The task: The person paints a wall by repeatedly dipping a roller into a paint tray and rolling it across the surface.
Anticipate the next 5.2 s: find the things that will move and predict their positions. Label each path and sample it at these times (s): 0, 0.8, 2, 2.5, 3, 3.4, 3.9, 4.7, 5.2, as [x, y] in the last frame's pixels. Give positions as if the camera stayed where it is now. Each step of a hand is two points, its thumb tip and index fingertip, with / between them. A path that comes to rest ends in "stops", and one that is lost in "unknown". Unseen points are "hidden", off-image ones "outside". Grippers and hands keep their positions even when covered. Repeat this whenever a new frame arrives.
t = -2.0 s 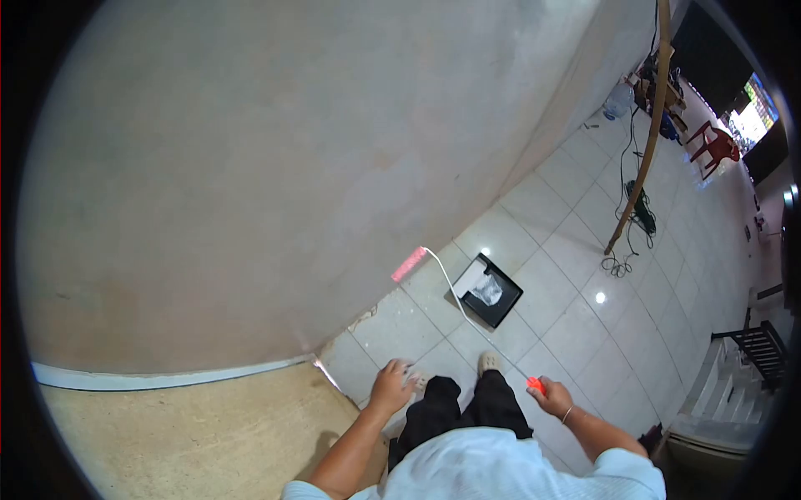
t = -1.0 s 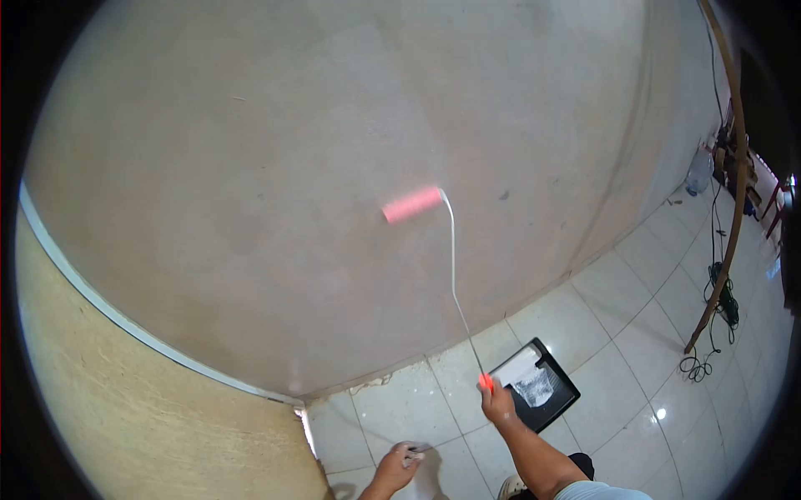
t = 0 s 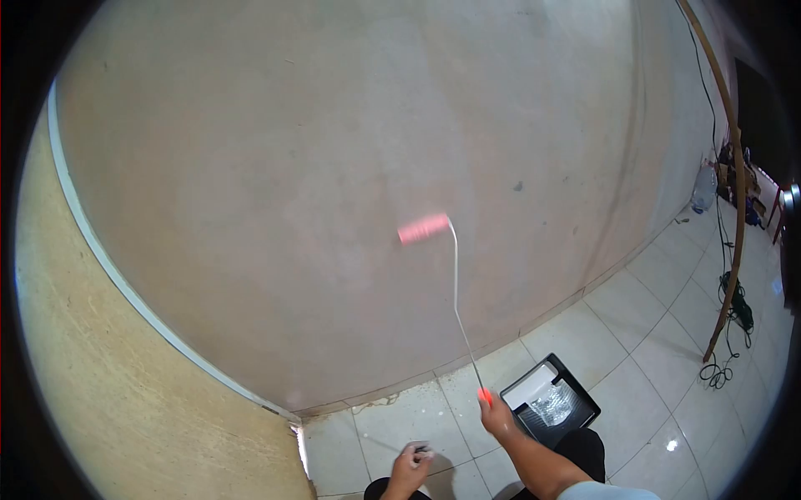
pink paint roller with orange handle: [456, 309] [348, 140] [302, 207] [251, 210] [355, 308] [449, 378] [426, 380] [371, 362] [401, 393]
left hand: [429, 454]/[424, 444] [407, 287]/[417, 293] [345, 336]/[358, 341] [321, 343]/[339, 346] [415, 403]/[419, 408] [478, 442]/[474, 445] [462, 446]/[461, 447] [418, 435]/[417, 440] [443, 452]/[442, 458]
right hand: [481, 399]/[484, 391] [407, 293]/[411, 294] [348, 341]/[354, 332] [318, 340]/[330, 334] [412, 410]/[419, 404] [474, 452]/[479, 451] [458, 448]/[463, 444] [418, 438]/[422, 433] [441, 455]/[446, 457]

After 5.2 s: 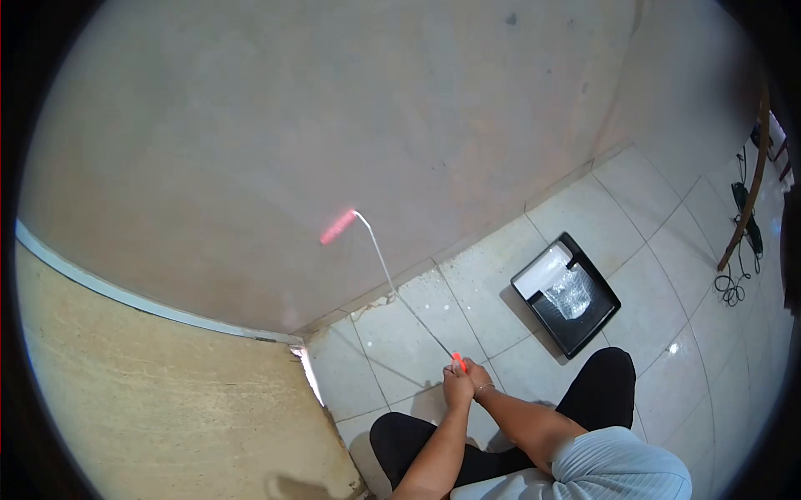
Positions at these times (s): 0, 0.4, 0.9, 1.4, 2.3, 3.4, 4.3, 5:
pink paint roller with orange handle: [396, 292] [467, 346] [595, 319] [741, 288] [761, 289] [409, 80] outside [250, 61]
left hand: [453, 360]/[453, 367] [483, 396]/[475, 406] [429, 465]/[425, 466] outside [639, 392]/[606, 403] outside outside outside
right hand: [451, 364]/[458, 364] [481, 408]/[494, 412] [650, 435]/[652, 439] [764, 353]/[762, 356] unknown

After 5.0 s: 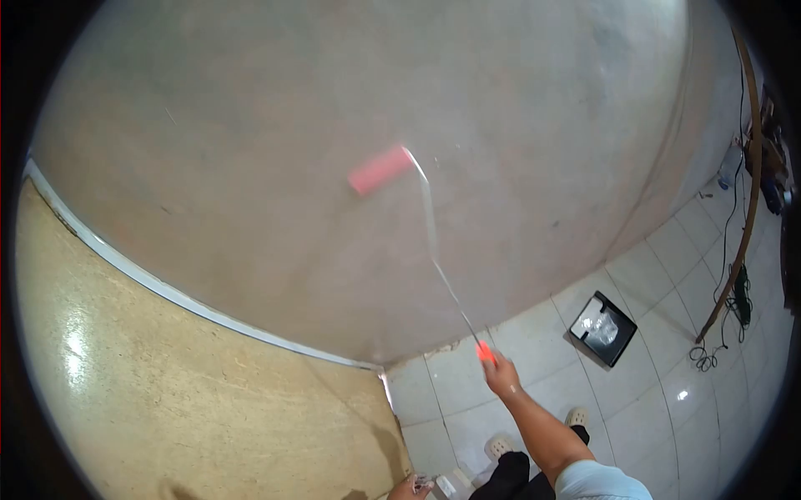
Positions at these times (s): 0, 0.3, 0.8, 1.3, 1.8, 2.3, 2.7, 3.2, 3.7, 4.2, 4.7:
pink paint roller with orange handle: [434, 260] [446, 285] [425, 299] [407, 304] [389, 299] [407, 315] [255, 146] [269, 102] [346, 135] [458, 237] [496, 257]
left hand: [428, 487]/[422, 474] [429, 485]/[424, 473] [425, 481]/[421, 468] [424, 420]/[415, 412] [443, 379]/[436, 371] [467, 401]/[456, 395] [381, 275]/[392, 276] [394, 259]/[394, 262] [469, 294]/[449, 293] [535, 350]/[512, 343] [559, 355]/[541, 354]
right hand: [483, 358]/[484, 351] [485, 366]/[486, 358] [466, 381]/[467, 373] [447, 389]/[450, 384] [434, 388]/[438, 381] [451, 404]/[455, 400] [387, 296]/[397, 280] [386, 265]/[388, 274] [456, 300]/[453, 291] [517, 359]/[519, 352] [546, 360]/[544, 356]

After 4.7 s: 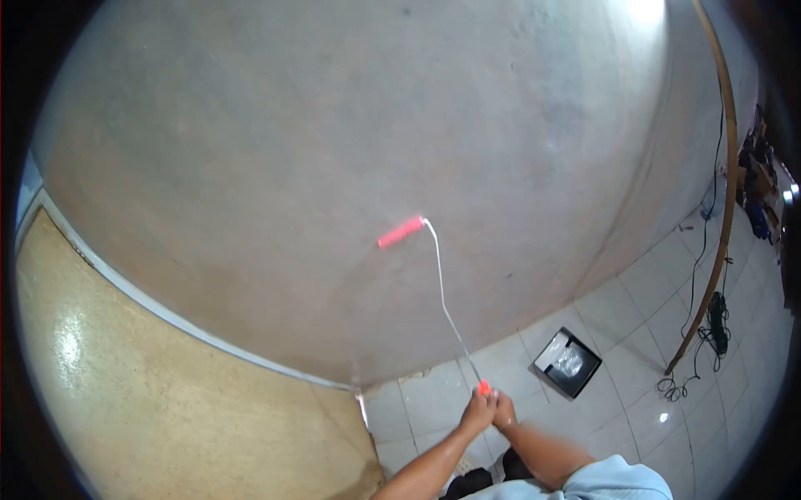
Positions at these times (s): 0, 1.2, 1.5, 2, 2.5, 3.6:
pink paint roller with orange handle: [444, 307] [476, 302] [501, 341] [526, 359] [542, 343] [515, 338]
left hand: [495, 392]/[482, 389] [523, 376]/[508, 376] [541, 410]/[525, 415] [491, 438]/[480, 438] [456, 492]/[447, 489] [483, 480]/[473, 479]
right hand: [482, 396]/[483, 392] [512, 378]/[513, 379] [531, 409]/[531, 415] [530, 390]/[533, 405] [570, 387]/[574, 394] [524, 355]/[528, 363]

